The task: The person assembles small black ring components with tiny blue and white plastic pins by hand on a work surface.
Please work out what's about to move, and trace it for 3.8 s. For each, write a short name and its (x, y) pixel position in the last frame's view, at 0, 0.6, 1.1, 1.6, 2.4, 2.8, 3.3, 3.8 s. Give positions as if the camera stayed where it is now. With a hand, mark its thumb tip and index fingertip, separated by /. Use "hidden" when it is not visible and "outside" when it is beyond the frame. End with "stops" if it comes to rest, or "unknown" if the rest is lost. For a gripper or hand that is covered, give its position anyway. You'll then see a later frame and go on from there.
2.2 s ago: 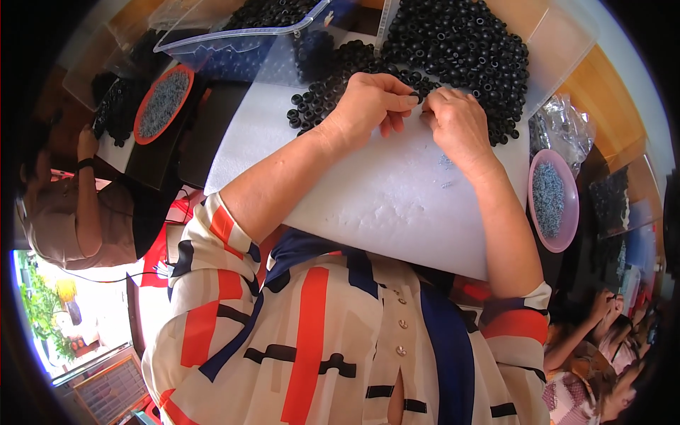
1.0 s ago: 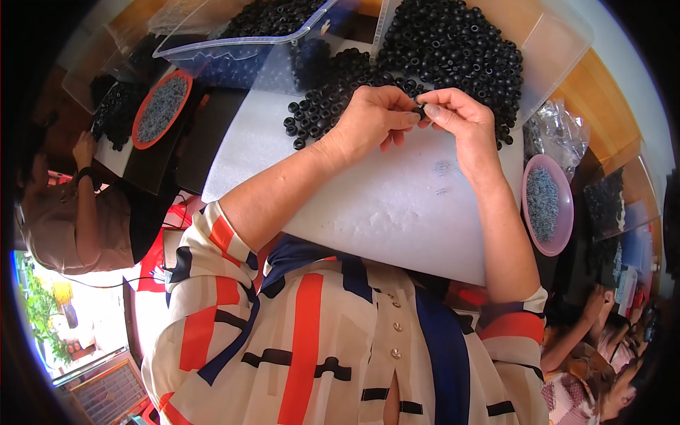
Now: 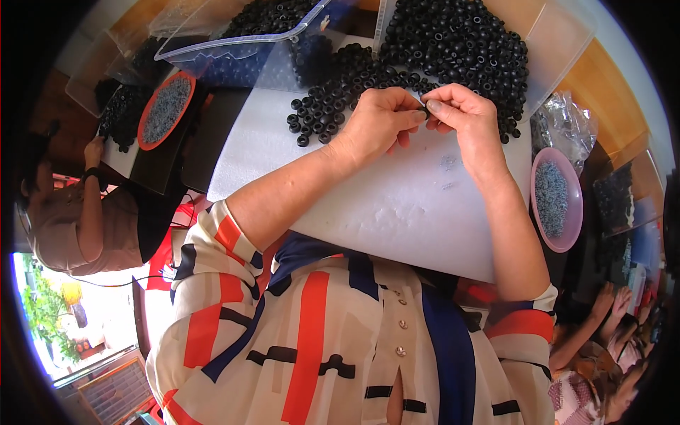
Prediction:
right hand: (432, 102)/(424, 100) (434, 100)/(426, 96) (435, 101)/(430, 99) (434, 101)/(429, 99) (428, 103)/(422, 100) (436, 108)/(431, 101) (434, 115)/(430, 107) (420, 125)/(426, 111)

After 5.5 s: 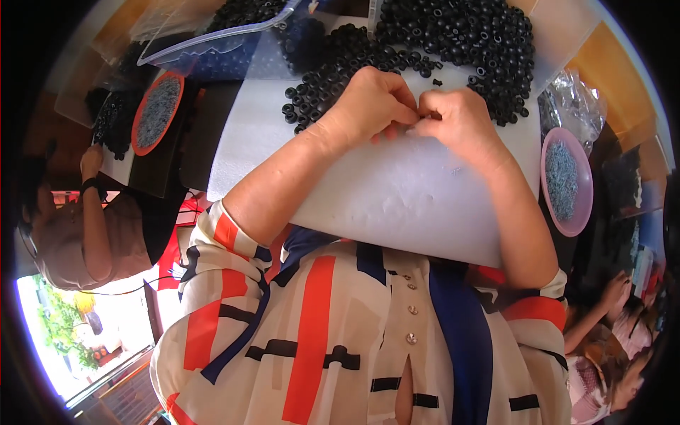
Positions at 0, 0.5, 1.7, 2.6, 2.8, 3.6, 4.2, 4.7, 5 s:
left hand: (414, 117)/(410, 116) (415, 112)/(409, 113) (418, 100)/(407, 109) (383, 44)/(387, 29) (461, 126)/(464, 120) (463, 44)/(467, 62) (445, 92)/(443, 84) (483, 193)/(502, 190) (507, 216)/(515, 212)
right hand: (416, 131)/(424, 120) (421, 119)/(429, 114) (436, 101)/(433, 98) (489, 56)/(487, 53) (488, 56)/(488, 53) (475, 60)/(467, 53) (509, 49)/(512, 58) (578, 62)/(578, 69) (570, 60)/(569, 69)

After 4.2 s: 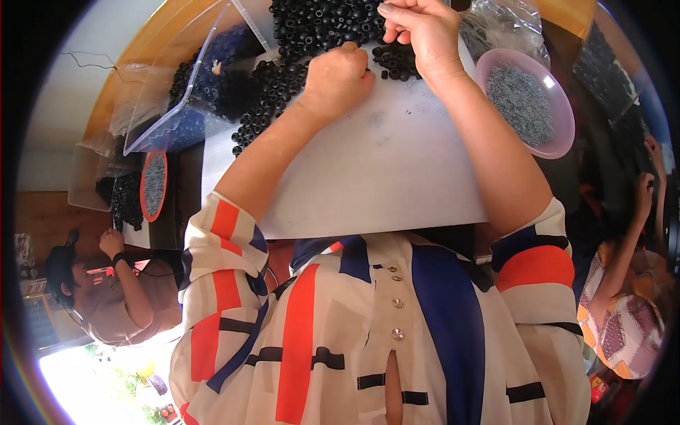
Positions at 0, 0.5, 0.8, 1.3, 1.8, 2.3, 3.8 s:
small black plastic ring: hidden hidden hidden hidden hidden (333, 121) (340, 81)
left hand: (364, 76)/(358, 70) (431, 150)/(447, 138) (473, 164)/(480, 156) (342, 100)/(339, 95) (300, 116)/(292, 109) (318, 138)/(319, 122) (329, 83)/(336, 85)
right hand: (384, 5)/(391, 10) outside outside outside (371, 21)/(371, 19) (365, 29)/(366, 28) (346, 86)/(338, 77)

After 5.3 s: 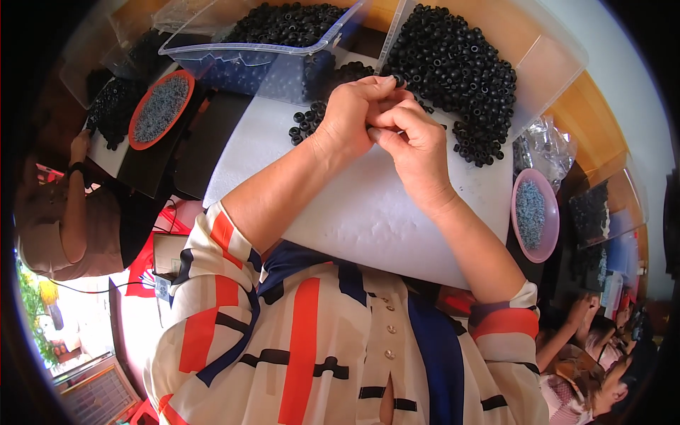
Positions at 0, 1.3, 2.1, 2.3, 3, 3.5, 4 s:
small black plastic ring: hidden (422, 117) (422, 125) (423, 128) (420, 127) (421, 135) (422, 132)
left hand: (387, 79)/(397, 86) (419, 120)/(420, 124) (418, 128)/(415, 129) (418, 132)/(416, 133) (414, 125)/(414, 129) (416, 134)/(415, 146) (417, 130)/(415, 141)
right hand: (378, 130)/(378, 126) (431, 113)/(426, 108) (434, 123)/(436, 119) (435, 126)/(435, 120) (419, 137)/(429, 127) (417, 142)/(429, 134) (410, 138)/(426, 137)

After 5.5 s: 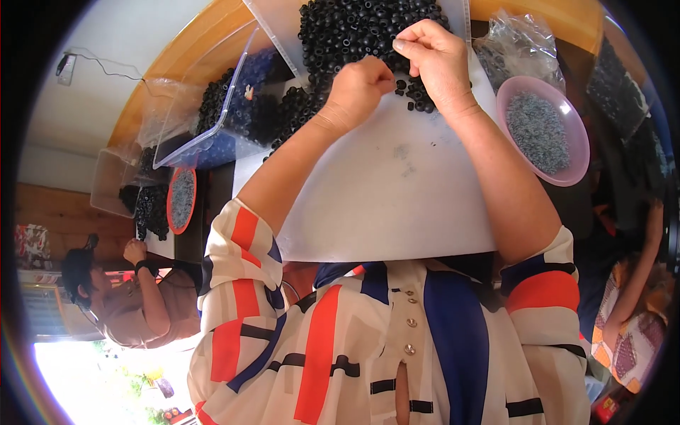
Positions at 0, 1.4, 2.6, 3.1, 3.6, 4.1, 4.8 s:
small black plastic ring: hidden hidden (380, 118) (361, 108) (363, 111) (362, 113) hidden
left hand: (393, 89)/(391, 83) (419, 113)/(415, 100) (378, 128)/(374, 115) (362, 116)/(360, 113) (357, 113)/(361, 116) (360, 117)/(363, 117) (313, 89)/(327, 87)
right hand: (397, 44)/(399, 45) (397, 45)/(397, 45) (382, 104)/(388, 104) (374, 106)/(371, 101) (369, 117)/(367, 106) (418, 101)/(417, 99) (344, 128)/(342, 123)

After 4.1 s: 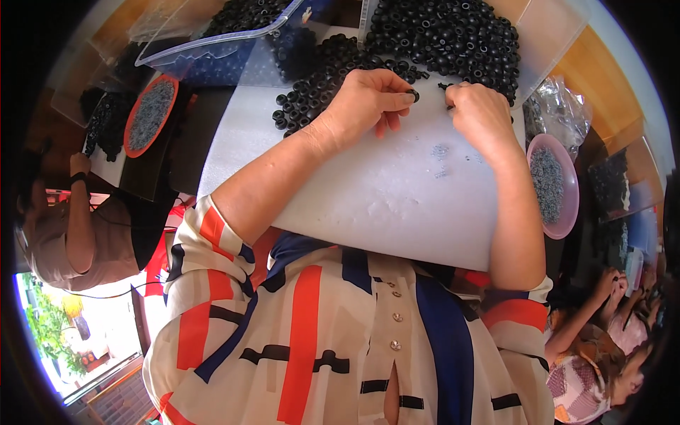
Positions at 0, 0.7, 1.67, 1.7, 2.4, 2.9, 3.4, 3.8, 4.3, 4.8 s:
small black plastic ring: (412, 96) hidden hidden hidden (431, 76) (439, 86) (436, 84) (435, 84) (432, 84) (431, 89)
left hand: (410, 99)/(410, 100) (396, 50)/(405, 56) (412, 52)/(418, 61) (411, 52)/(418, 62) (428, 74)/(428, 77) (438, 91)/(435, 93) unknown
right hand: (459, 110)/(457, 106) (402, 105)/(401, 99) (391, 105)/(393, 108) (391, 106)/(392, 109) (451, 76)/(450, 70) (449, 82)/(444, 75) (446, 79)/(440, 75) (442, 78)/(439, 78) (444, 81)/(445, 80) (440, 84)/(445, 86)

